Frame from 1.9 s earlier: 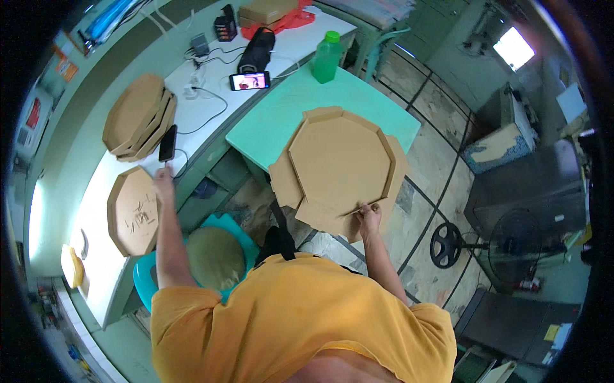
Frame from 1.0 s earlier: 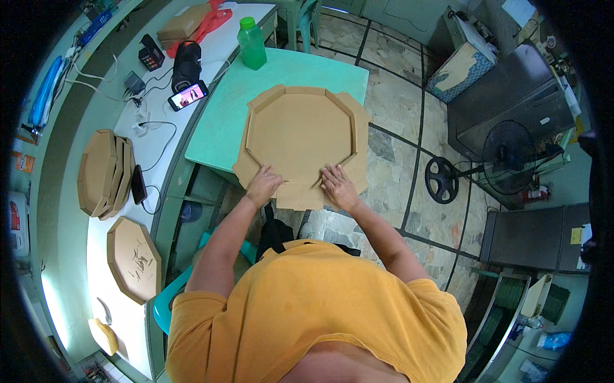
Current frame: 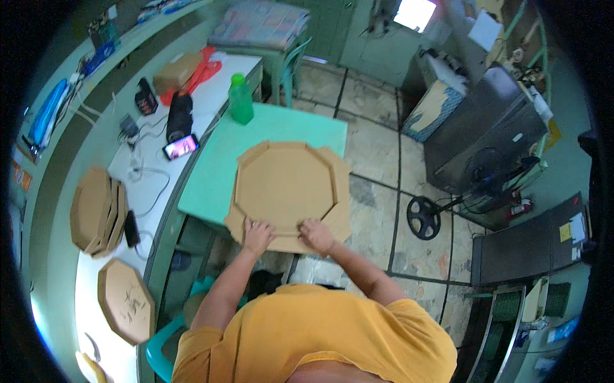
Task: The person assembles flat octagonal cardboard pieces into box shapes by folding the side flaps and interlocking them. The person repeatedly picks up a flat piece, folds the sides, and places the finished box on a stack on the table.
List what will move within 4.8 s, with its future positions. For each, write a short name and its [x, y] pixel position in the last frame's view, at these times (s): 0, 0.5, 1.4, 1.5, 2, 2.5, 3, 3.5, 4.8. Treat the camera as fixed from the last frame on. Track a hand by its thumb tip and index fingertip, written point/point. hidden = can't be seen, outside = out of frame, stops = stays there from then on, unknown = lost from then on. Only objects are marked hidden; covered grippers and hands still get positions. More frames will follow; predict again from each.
octagonal brown cardboard box: [286, 189] [265, 190] [283, 171] [285, 174] [282, 184] [197, 185] [89, 215] stops
left hand: [273, 237]/[272, 230] [259, 228]/[252, 231] [246, 216]/[243, 208] [244, 215]/[243, 209] [232, 211]/[236, 211] [171, 239]/[181, 236] [96, 248]/[109, 247] [133, 236]/[132, 232] [240, 194]/[235, 196]
right hand: [302, 237]/[303, 231] [294, 237]/[290, 230] [349, 191]/[344, 181] [347, 195]/[342, 188] [344, 195]/[338, 192] [314, 186]/[298, 186] [314, 192]/[302, 197] [349, 205]/[360, 199] [338, 207]/[345, 201]

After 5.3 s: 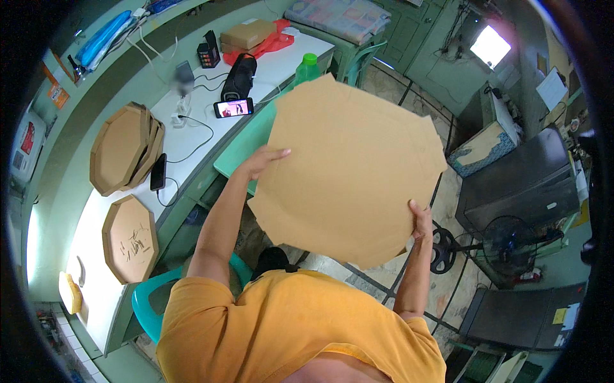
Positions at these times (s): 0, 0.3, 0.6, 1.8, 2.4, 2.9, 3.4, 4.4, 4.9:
octagonal brown cardboard box: [347, 172] [372, 144] [382, 144] [323, 196] [323, 189] [322, 189] [322, 184] [310, 179] [347, 176]
left hand: [289, 151]/[291, 149] [321, 138]/[304, 126] [329, 133]/[320, 107] [277, 206]/[273, 186] [297, 227]/[296, 224] [301, 230]/[300, 225] [301, 220]/[301, 216] [291, 224]/[293, 227] [288, 214]/[289, 205]
right hand: [412, 200]/[412, 193] [423, 180]/[444, 179] [442, 191]/[475, 167] [342, 252]/[339, 233] [344, 228]/[342, 224] [329, 254]/[341, 227] [335, 220]/[339, 219] [305, 242]/[309, 237] [411, 207]/[415, 197]

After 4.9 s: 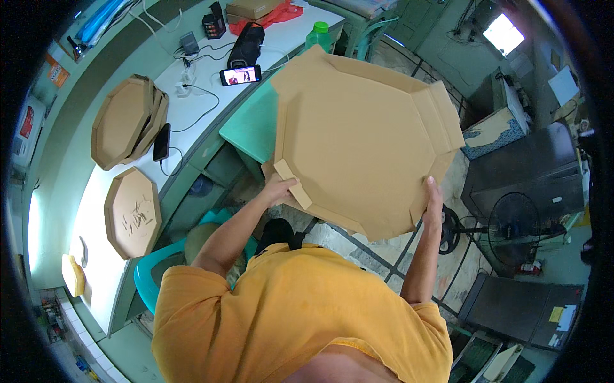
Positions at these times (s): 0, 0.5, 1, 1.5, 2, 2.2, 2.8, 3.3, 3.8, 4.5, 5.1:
octagonal brown cardboard box: [358, 144] [360, 153] [350, 151] [340, 157] [333, 159] [333, 157] [332, 160] [333, 153] [332, 151] [325, 132] [351, 140]
left hand: [296, 181]/[297, 172] [290, 156]/[296, 155] [219, 165]/[220, 160] [190, 165]/[189, 163] [292, 196]/[296, 187] [290, 194]/[293, 188] [297, 194]/[296, 190] [299, 195]/[298, 185] [302, 197]/[304, 187] [301, 186]/[303, 187] [290, 165]/[288, 154]
right hand: [424, 178]/[427, 169] [401, 189]/[399, 184] [384, 185]/[380, 181] [366, 190]/[366, 190] [354, 211]/[352, 199] [349, 209]/[348, 200] [331, 215]/[340, 194] [335, 201]/[341, 195] [330, 202]/[332, 193] [319, 204]/[320, 196] [414, 169]/[414, 162]

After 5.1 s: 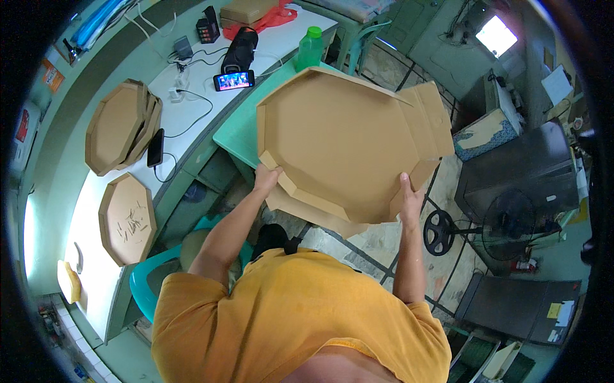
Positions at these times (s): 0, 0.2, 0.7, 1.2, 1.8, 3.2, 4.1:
octagonal brown cardboard box: [343, 145] [347, 151] [342, 159] [341, 164] [333, 167] [331, 157] [330, 140]
left hand: [283, 170]/[281, 159] [284, 170]/[282, 163] [270, 162]/[275, 158] [137, 198]/[134, 195] [293, 194]/[296, 186] [304, 191]/[301, 186] [306, 194]/[303, 196]
right hand: [407, 173]/[407, 166] [406, 179]/[405, 174] [386, 181]/[383, 181] [376, 186]/[373, 185] [357, 218]/[355, 207] [335, 193]/[338, 192] [329, 205]/[328, 199]

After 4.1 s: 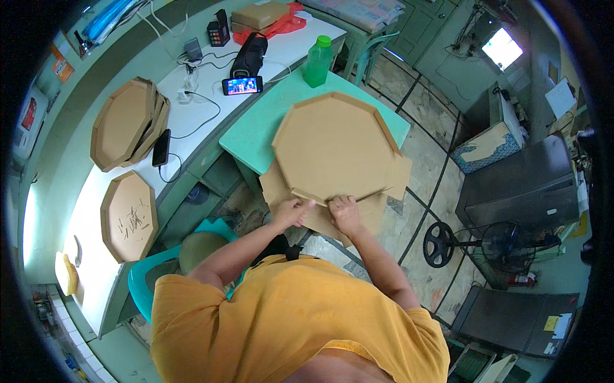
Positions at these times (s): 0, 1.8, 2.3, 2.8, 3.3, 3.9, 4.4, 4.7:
octagonal brown cardboard box: [335, 149] [346, 170] [333, 176] [333, 175] [334, 174] [334, 169] [337, 159] [329, 149]
left hand: [309, 202]/[305, 203] [170, 193]/[161, 188] [241, 183]/[243, 178] [304, 208]/[304, 204] [301, 212]/[304, 203] [309, 209]/[310, 200] [314, 204]/[310, 195] [311, 192]/[308, 194]
right hand: [331, 214]/[330, 208] [385, 196]/[383, 193] [358, 216]/[363, 204] [345, 216]/[347, 212] [333, 236]/[344, 217] [338, 212]/[342, 209] [339, 214]/[340, 208] [325, 213]/[326, 208]

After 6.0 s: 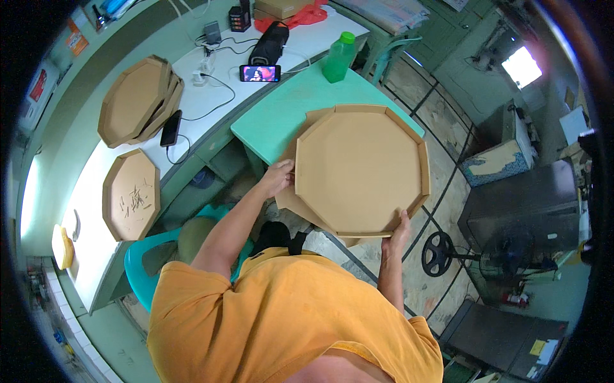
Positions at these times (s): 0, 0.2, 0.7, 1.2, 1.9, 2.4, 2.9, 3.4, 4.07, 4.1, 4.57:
octagonal brown cardboard box: [361, 170] [330, 165] [261, 151] [130, 96] [133, 90] stops
octagonal brown cardboard box: hidden hidden [335, 169] [335, 169] [338, 177] [340, 175] [381, 150] [431, 138] [389, 155] [387, 158] [340, 169]
left hand: [294, 164]/[300, 165] [260, 169]/[265, 168] [160, 172]/[155, 175] [111, 143]/[119, 147] [263, 136]/[264, 134] [293, 141]/[290, 141] [337, 126]/[333, 122] [392, 114]/[385, 74] [349, 141]/[338, 129] [346, 147]/[335, 135] [303, 168]/[293, 157]
right hand: [404, 211]/[398, 206] [380, 199]/[375, 194] [318, 161]/[312, 159] [316, 146]/[306, 149] [383, 201]/[396, 199] [393, 198]/[394, 198] [440, 184]/[446, 182] [472, 189]/[494, 180] [438, 181]/[463, 180] [431, 182]/[457, 178] [356, 230]/[354, 212]

